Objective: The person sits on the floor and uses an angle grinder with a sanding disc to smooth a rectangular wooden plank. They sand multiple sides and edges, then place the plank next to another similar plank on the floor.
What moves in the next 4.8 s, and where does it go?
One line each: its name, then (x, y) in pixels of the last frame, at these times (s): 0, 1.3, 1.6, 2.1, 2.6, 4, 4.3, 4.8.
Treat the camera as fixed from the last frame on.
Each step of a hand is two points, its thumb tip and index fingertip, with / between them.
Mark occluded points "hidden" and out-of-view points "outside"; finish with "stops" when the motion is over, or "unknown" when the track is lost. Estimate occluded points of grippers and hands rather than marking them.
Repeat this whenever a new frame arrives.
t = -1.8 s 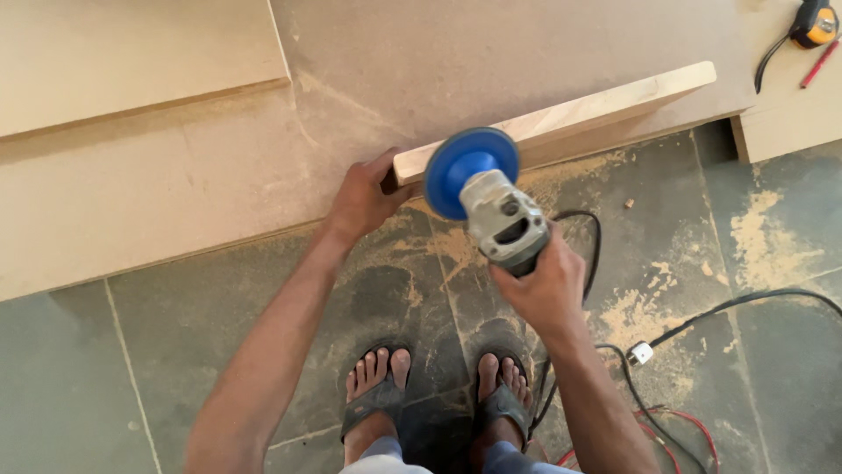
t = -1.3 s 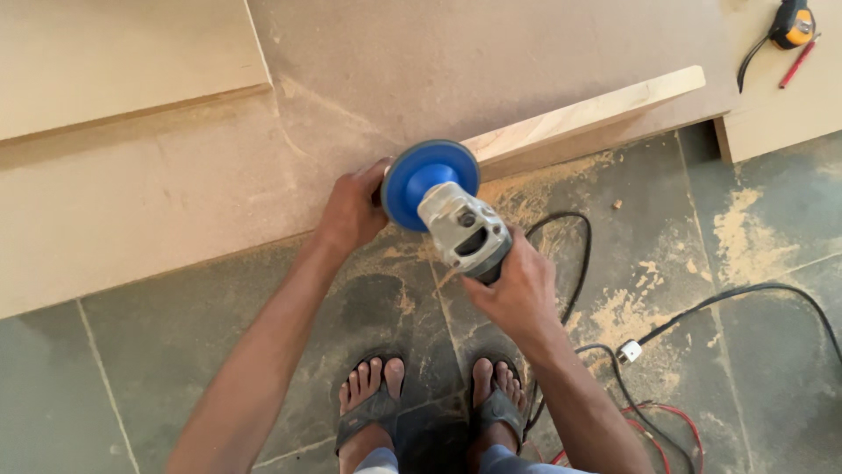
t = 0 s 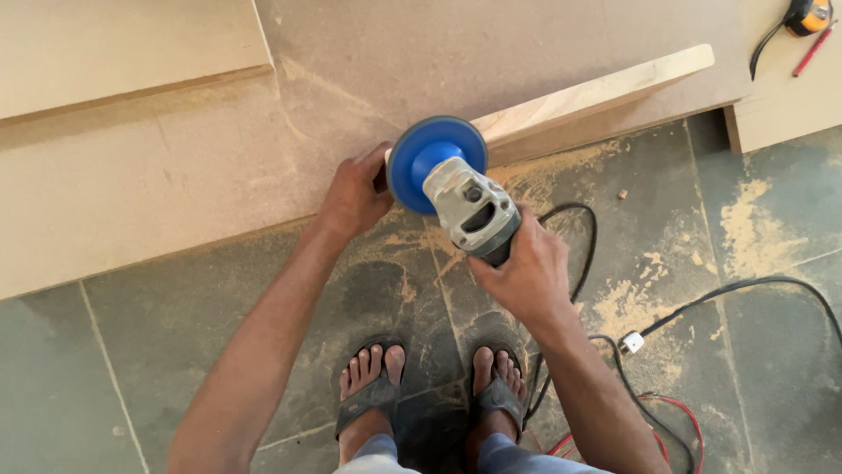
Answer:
angle grinder with blue sanding disc: (464, 201) (476, 200) (578, 178) (462, 206) (606, 164) (547, 168) (627, 155) (480, 184)
light wooden plank: (553, 111) (548, 111) (525, 115) (549, 105) (528, 113) (488, 112) (504, 108) (516, 106)
left hand: (400, 191)/(406, 156) (398, 188)/(404, 158) (404, 184)/(400, 162) (397, 187)/(401, 156) (394, 186)/(392, 159) (378, 156)/(370, 133) (384, 167)/(368, 134) (392, 165)/(376, 133)
right hand: (473, 255)/(508, 204) (484, 253)/(515, 209) (551, 222)/(596, 184) (474, 259)/(505, 214) (580, 207)/(621, 173) (539, 221)/(577, 187) (592, 199)/(636, 169) (490, 237)/(528, 191)

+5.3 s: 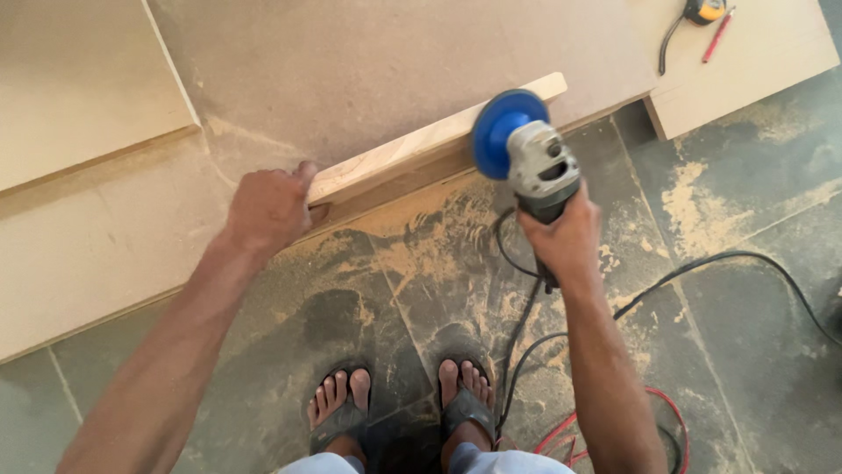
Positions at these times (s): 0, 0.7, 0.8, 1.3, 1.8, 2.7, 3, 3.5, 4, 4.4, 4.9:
angle grinder with blue sanding disc: (538, 167) (418, 211) (422, 214) (564, 166) (473, 200) (593, 174) (472, 204) (563, 176) (523, 190) (453, 210) (569, 176)
light wooden plank: (421, 146) (377, 158) (374, 160) (386, 165) (382, 167) (382, 175) (378, 172) (375, 174) (341, 185) stops
left hand: (325, 213)/(303, 185) (326, 203)/(309, 173) (323, 203)/(312, 172) (326, 206)/(307, 180) (361, 195)/(352, 161) (367, 197)/(346, 176) (365, 198)/(346, 177) (365, 200)/(340, 181) (333, 204)/(324, 163) (330, 194)/(335, 172) (353, 206)/(326, 175)
right hand: (520, 209)/(553, 179) (431, 255)/(457, 217) (432, 257)/(463, 219) (543, 206)/(579, 182) (475, 244)/(500, 211) (560, 209)/(598, 185) (475, 249)/(502, 214) (546, 215)/(577, 187) (511, 234)/(543, 204) (462, 255)/(490, 217) (542, 215)/(574, 191)

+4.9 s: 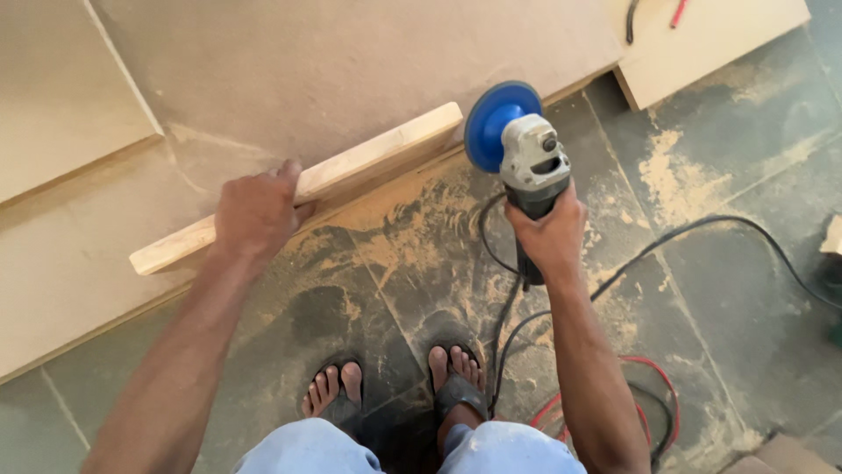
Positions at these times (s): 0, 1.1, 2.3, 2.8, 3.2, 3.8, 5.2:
angle grinder with blue sanding disc: (531, 162) (424, 194) (532, 196) (524, 204) (518, 213) (515, 217) (459, 232)
light wooden plank: (303, 188) (309, 186) (276, 114) (290, 117) (262, 134) (284, 125) (336, 105)
left hand: (317, 207)/(286, 177) (297, 203)/(293, 173) (287, 102)/(224, 71) (304, 110)/(256, 79) (247, 123)/(236, 161) (295, 122)/(266, 116) (353, 100)/(300, 68)
right hand: (507, 203)/(538, 177) (440, 242)/(465, 200) (506, 224)/(530, 201) (496, 234)/(521, 210) (492, 241)/(516, 213) (489, 243)/(509, 219) (452, 268)/(479, 232)

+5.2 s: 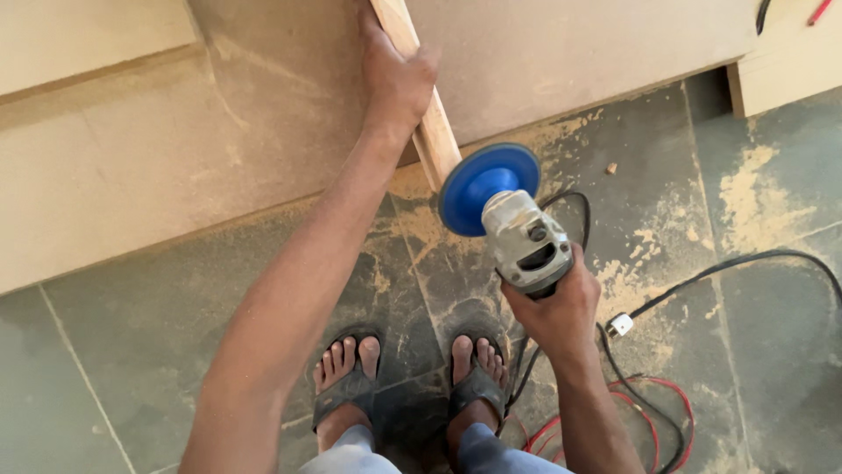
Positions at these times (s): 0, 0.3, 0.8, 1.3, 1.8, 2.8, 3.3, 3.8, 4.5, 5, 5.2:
angle grinder with blue sanding disc: (521, 234) (550, 222) (535, 222) (522, 226) (583, 223) (561, 221) (537, 220) (620, 215) (716, 249) (638, 216) (598, 216)
light wooden plank: (405, 46) (405, 49) (404, 46) (401, 46) (402, 43) (404, 39) (408, 45) (378, 18) (461, 27) outside outside
left hand: (428, 44)/outside (423, 41)/outside (425, 38)/outside (419, 45)/outside (424, 35)/outside (423, 35)/outside (421, 48)/outside (366, 68)/outside (436, 12)/(472, 0) (468, 17)/outside (478, 47)/outside
right hand: (504, 274)/(545, 240) (521, 258)/(563, 231) (512, 263)/(556, 227) (506, 267)/(545, 223) (546, 256)/(588, 232) (530, 255)/(578, 228) (515, 259)/(559, 227) (578, 245)/(616, 224) (670, 258)/(707, 245) (596, 247)/(638, 230) (564, 253)/(611, 226)

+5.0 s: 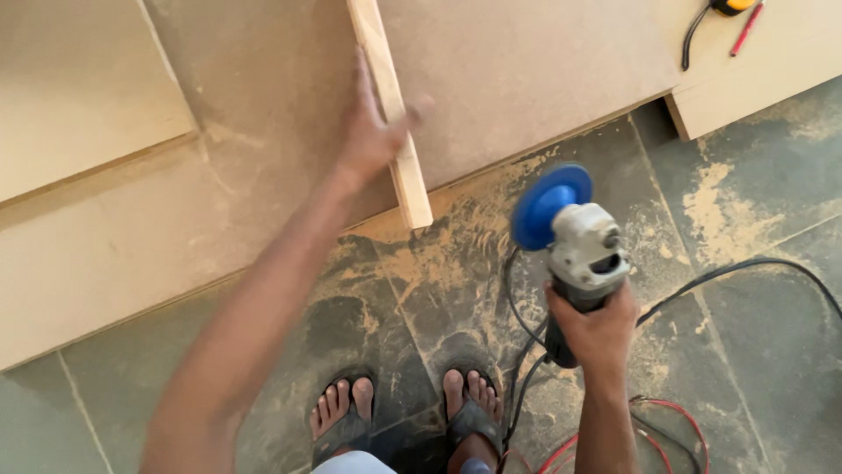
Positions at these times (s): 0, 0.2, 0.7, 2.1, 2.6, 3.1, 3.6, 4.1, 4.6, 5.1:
angle grinder with blue sanding disc: (581, 255) (539, 278) (531, 303) (507, 312) (506, 313) (504, 310) (504, 308) (536, 309) (514, 299) (516, 288)
light wooden plank: (385, 86) (390, 86) (401, 73) (402, 98) (400, 101) (400, 107) (401, 108) (399, 112) stops
left hand: (409, 104)/(353, 45) (421, 126)/(364, 69) (438, 154)/(387, 97) (441, 182)/(395, 127) (442, 181)/(392, 126) (439, 183)/(391, 128) stops
right hand: (550, 288)/(585, 267) (517, 298)/(555, 268) (505, 307)/(546, 275) (493, 313)/(530, 283) (492, 310)/(528, 281) (491, 310)/(529, 277) (492, 310)/(528, 279) (505, 314)/(550, 279) (500, 307)/(543, 274) (501, 308)/(545, 267)

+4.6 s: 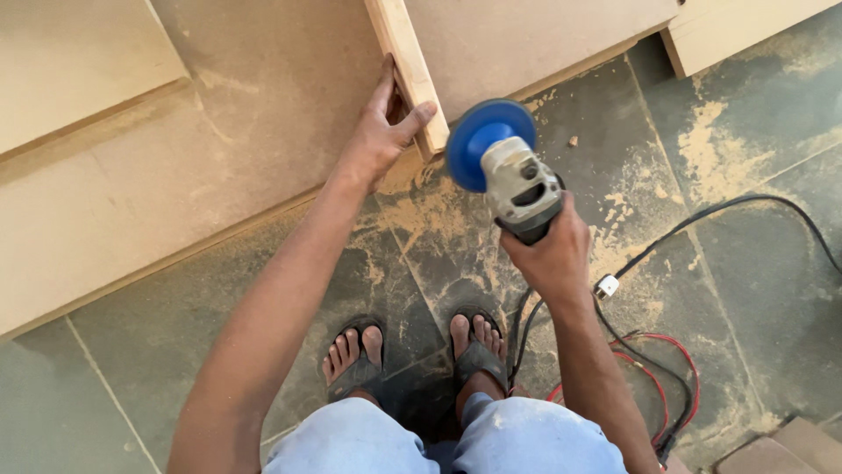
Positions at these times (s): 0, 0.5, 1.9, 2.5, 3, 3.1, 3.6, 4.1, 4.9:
angle grinder with blue sanding disc: (517, 182) (517, 181) (632, 221) (665, 200) stops
light wooden plank: (399, 38) (398, 35) (377, 12) outside (327, 26) (333, 30) (337, 28) (275, 3) outside
left hand: (439, 106)/(387, 57) (441, 105)/(385, 55) (443, 148)/(384, 96) (375, 152)/(347, 115) (349, 194)/(385, 205) (348, 196)/(389, 210) (357, 193)/(368, 169) (331, 189)/(377, 178) (325, 185)/(311, 131)
right hand: (502, 229)/(543, 195) (503, 232)/(546, 191) (589, 241)/(589, 238) (595, 238)/(644, 224) (419, 175)/(383, 172) (396, 185)/(389, 173) (398, 188)/(421, 154) (320, 196)/(349, 116) (311, 167)/(330, 92)

